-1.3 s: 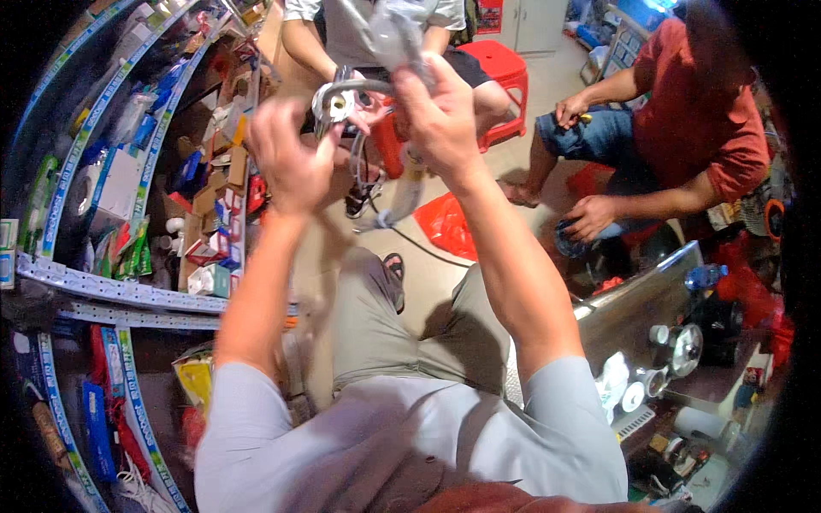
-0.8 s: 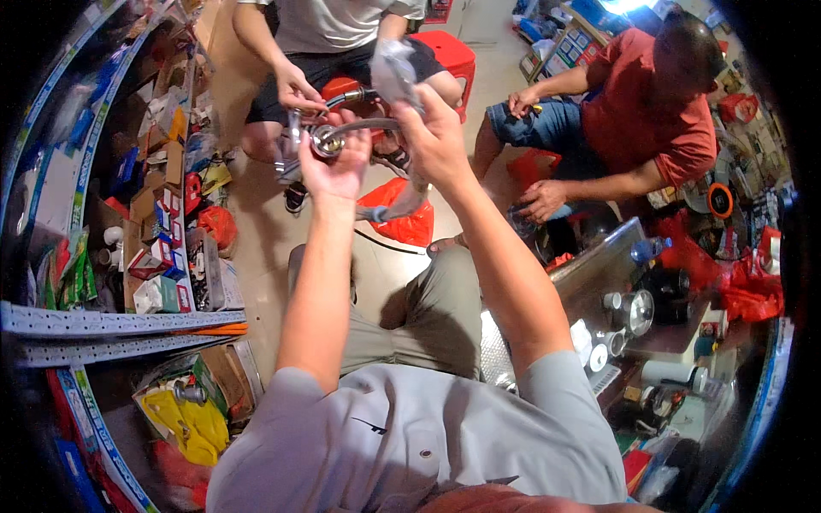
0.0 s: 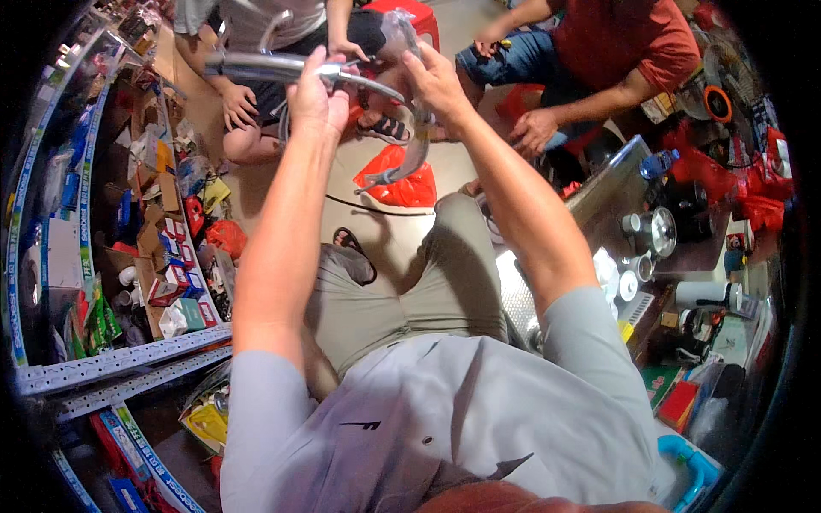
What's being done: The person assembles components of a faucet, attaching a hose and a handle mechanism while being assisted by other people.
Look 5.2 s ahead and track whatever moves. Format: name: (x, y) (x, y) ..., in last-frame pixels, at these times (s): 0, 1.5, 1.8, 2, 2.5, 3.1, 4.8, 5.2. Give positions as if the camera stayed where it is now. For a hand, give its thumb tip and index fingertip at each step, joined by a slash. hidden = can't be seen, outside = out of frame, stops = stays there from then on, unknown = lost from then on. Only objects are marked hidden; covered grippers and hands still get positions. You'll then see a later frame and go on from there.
chrome faucet with plastic-wrapped braided hose: (323, 73) outside hidden hidden (68, 114) (88, 103) (133, 82) (133, 78)
right hand: (403, 54)/(402, 63) outside unknown

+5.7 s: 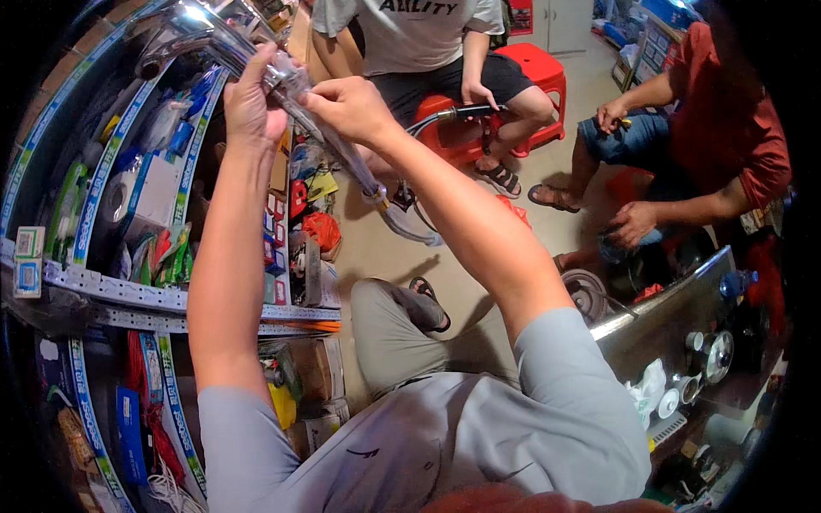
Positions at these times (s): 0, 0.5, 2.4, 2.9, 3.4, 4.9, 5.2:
chrome faucet with plastic-wrapped braided hose: (280, 80) (233, 79) (239, 93) (178, 143) (140, 186) (202, 180) (218, 176)
left hand: (257, 49)/(269, 51) (197, 53)/(209, 46) (191, 41)/(208, 44) unknown
right hand: (300, 100)/(304, 101) (394, 129)/(383, 124) (501, 235)/(512, 227) (474, 236)/(477, 242) (449, 169)/(447, 167) (512, 145)/(488, 147) (512, 138)/(485, 142)

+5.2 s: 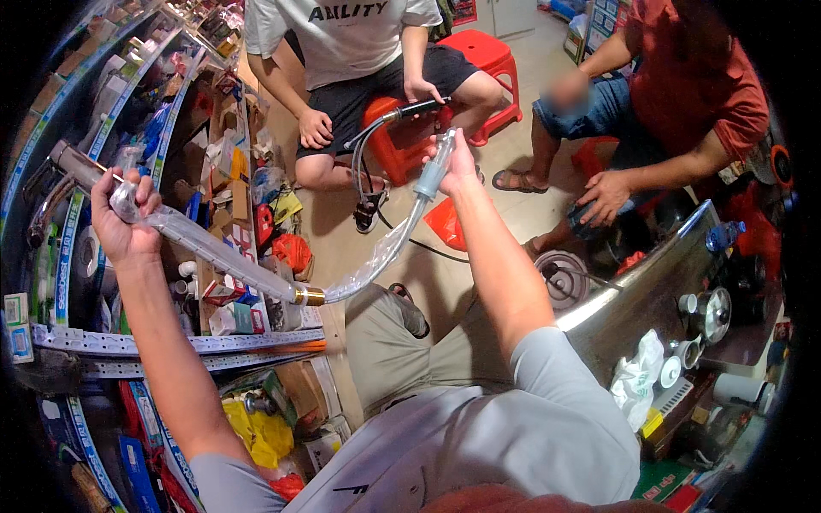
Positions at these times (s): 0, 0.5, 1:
left hand: (109, 174)/(119, 171) (102, 166)/(114, 160) (81, 168)/(94, 158)
right hand: (461, 128)/(432, 138) (476, 120)/(445, 127) (484, 114)/(458, 120)

